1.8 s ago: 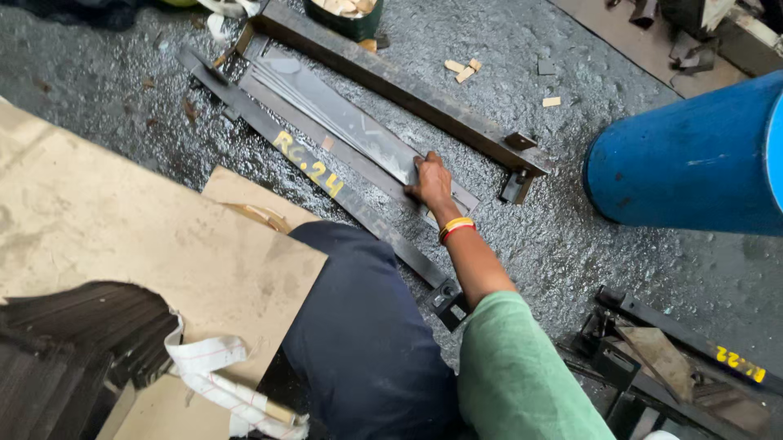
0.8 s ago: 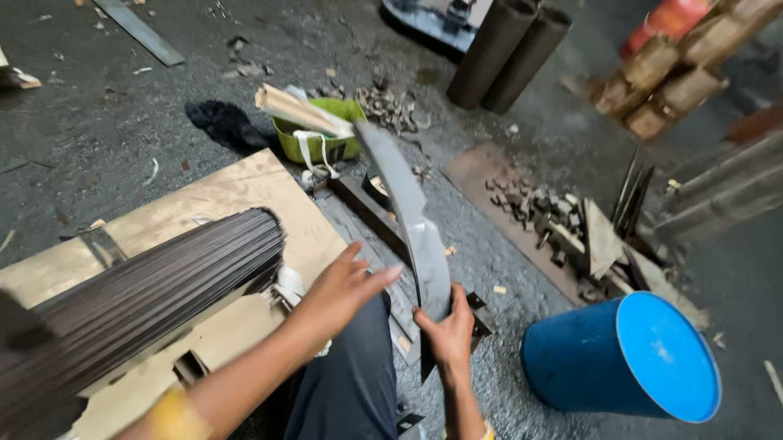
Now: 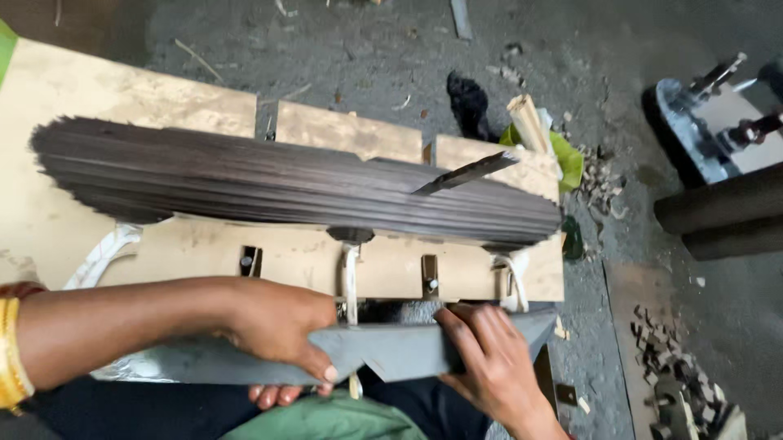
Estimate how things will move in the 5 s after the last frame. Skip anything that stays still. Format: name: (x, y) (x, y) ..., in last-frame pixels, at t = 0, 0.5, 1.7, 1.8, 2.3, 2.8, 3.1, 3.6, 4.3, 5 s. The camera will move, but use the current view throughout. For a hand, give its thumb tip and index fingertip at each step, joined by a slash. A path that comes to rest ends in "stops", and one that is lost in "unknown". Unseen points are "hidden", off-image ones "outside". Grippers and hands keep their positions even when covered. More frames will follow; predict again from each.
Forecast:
bundle of notched grey steel sheets: (365, 347) (348, 303) (346, 319) (353, 314) stops
thin notched steel sheet: hidden hidden (337, 310) (337, 303) (372, 253) (371, 246) (358, 246) (365, 295) (359, 268) (366, 251)
left hand: (336, 374)/(319, 386) (322, 336)/(327, 266) (226, 332)/(240, 311) (222, 320)/(241, 299) (286, 272)/(309, 252) (320, 259)/(318, 249) (328, 247)/(337, 246) (302, 332)/(321, 315) (310, 300)/(330, 278) (301, 277)/(335, 259)
right hand: (449, 375)/(451, 308) (400, 358)/(408, 280) (485, 320)/(486, 307) (533, 312)/(528, 296) (557, 254)/(564, 261) (560, 256)/(567, 263) (558, 253)/(565, 260) (569, 264)/(573, 269) (573, 257)/(575, 256) (577, 259)/(578, 260)

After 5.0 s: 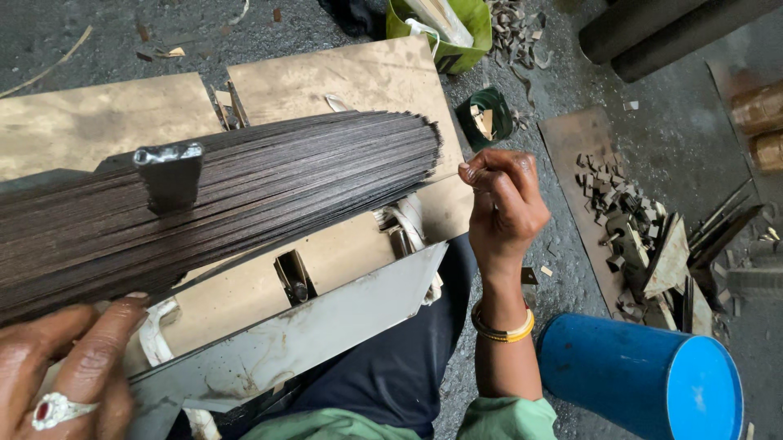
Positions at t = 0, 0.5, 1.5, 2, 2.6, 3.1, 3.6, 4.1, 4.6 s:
thin notched steel sheet: (159, 296) (165, 302) (165, 317) (166, 304) (168, 288) (141, 290) (163, 281) (155, 273) (134, 272)
left hand: (105, 352)/(137, 313) (111, 365)/(120, 337) (139, 357)/(147, 337) (132, 348)/(150, 304) (137, 318)/(131, 299) (72, 307)/(53, 321) (106, 298)/(81, 301) (91, 298)/(75, 296) outside
right hand: (471, 173)/(471, 175) (462, 187)/(472, 172) (441, 233)/(432, 188) (441, 233)/(433, 189) (467, 191)/(476, 179) (466, 171)/(461, 171) (466, 166)/(459, 167) (465, 165)/(459, 166) (425, 184)/(410, 185)

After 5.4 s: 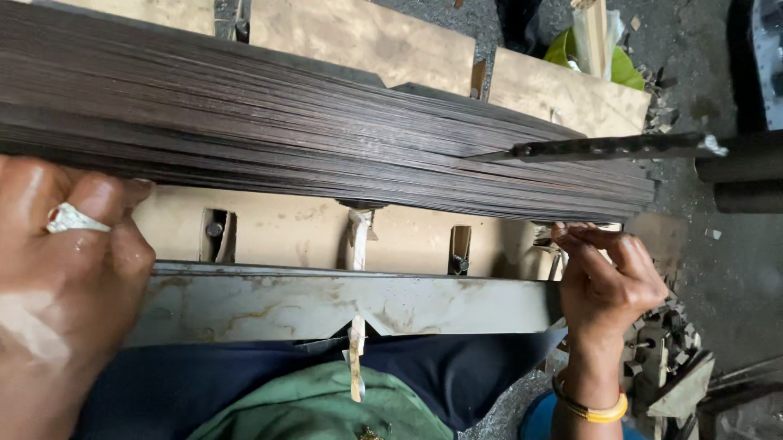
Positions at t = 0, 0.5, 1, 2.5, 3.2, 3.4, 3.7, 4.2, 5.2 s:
bundle of notched grey steel sheets: (357, 297) (362, 287) (357, 279) (354, 295) stops
thin notched steel sheet: hidden hidden hidden (346, 200) (357, 242) (346, 244) (338, 243) (335, 230) (330, 233)
left hand: (113, 214)/(142, 197) (335, 345)/(335, 264) (335, 325)/(332, 250) outside outside outside outside outside outside
right hand: (577, 232)/(562, 235) (404, 319)/(422, 263) (372, 311)/(412, 254) (442, 215)/(451, 232) (442, 283)/(456, 254) (421, 280)/(435, 261) (410, 273)/(423, 261) (404, 259)/(418, 254) (380, 253)/(395, 250)

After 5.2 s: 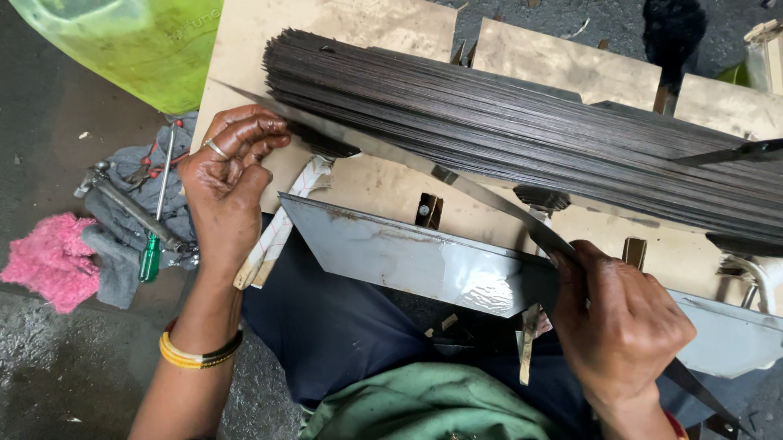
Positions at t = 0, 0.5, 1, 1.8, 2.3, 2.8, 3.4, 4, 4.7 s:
thin notched steel sheet: (529, 222) (539, 198) (559, 202) (582, 197) (576, 202) (571, 207) (577, 200) (562, 190) (553, 201)
dark pointed metal blade tool: (740, 153) (740, 153) (740, 153) (740, 153) outside (710, 291) (766, 323) outside outside
left hand: (261, 176)/(275, 128) (291, 132)/(285, 122) (269, 162)/(264, 182) (554, 195)/(571, 179) (539, 194)/(558, 182) (532, 202)/(546, 199) (541, 190)/(541, 200) (382, 162)/(389, 163) (382, 159)/(373, 187)
right hand: (564, 251)/(583, 249) (584, 222)/(601, 226) (636, 216)/(661, 216) (663, 213)/(698, 198) outside (685, 273)/(684, 272) (731, 312)/(729, 304) (746, 161)/(779, 138) (712, 243)/(713, 250)

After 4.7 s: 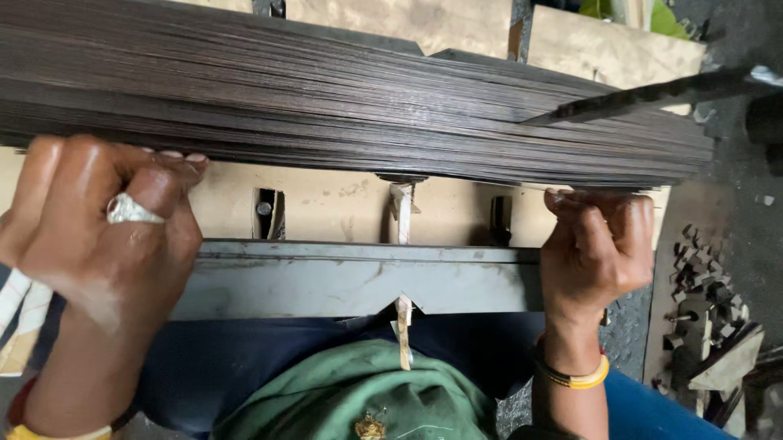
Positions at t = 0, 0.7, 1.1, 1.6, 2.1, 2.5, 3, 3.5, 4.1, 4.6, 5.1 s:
thin notched steel sheet: hidden hidden hidden (398, 269) (392, 236) (431, 194) (440, 190) (391, 178) (394, 182) (409, 163) (407, 172)
left hand: (173, 155)/(168, 195) (378, 326)/(381, 255) (373, 310)/(381, 247) (319, 296)/(340, 272) (273, 249)/(294, 223) (332, 205)/(349, 187) (372, 205)/(388, 191) (391, 186)/(385, 189) (399, 175)/(388, 194) (308, 163)/(313, 164) (220, 174)/(235, 187)
right hand: (560, 192)/(560, 201) (459, 294)/(483, 242) (427, 317)/(450, 254) (449, 294)/(462, 280) (665, 227)/(667, 219) (681, 200)/(686, 207) (684, 199)/(696, 200) (671, 204)/(672, 200) (670, 200)/(664, 198) (658, 199)/(666, 186) (635, 197)/(624, 200)

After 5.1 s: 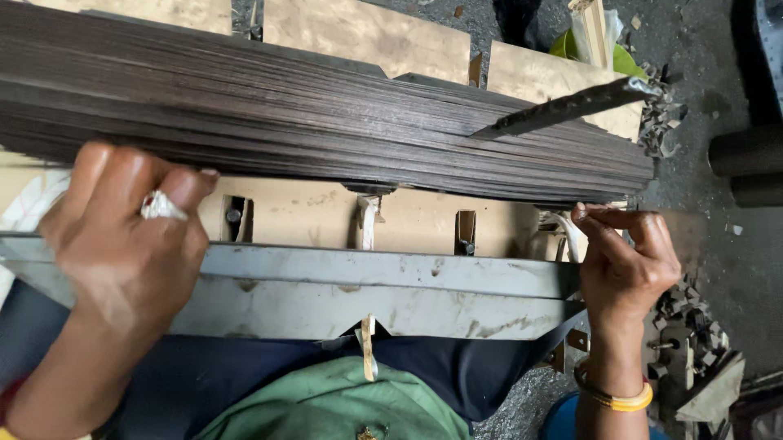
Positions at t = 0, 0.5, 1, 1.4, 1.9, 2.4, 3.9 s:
bundle of notched grey steel sheets: (367, 288) (367, 288) (367, 288) (377, 283) (377, 259) (376, 264) (369, 265)
left hand: (187, 178)/(201, 190) (156, 196)/(179, 197) (238, 237)/(241, 207) (320, 340)/(336, 264) (345, 315)/(338, 234) (358, 310)/(342, 239) outside
right hand: (587, 214)/(577, 217) (580, 218)/(564, 221) (567, 234)/(546, 213) (400, 342)/(419, 270) (392, 318)/(415, 241) (393, 302)/(416, 245) (416, 213)/(414, 193)

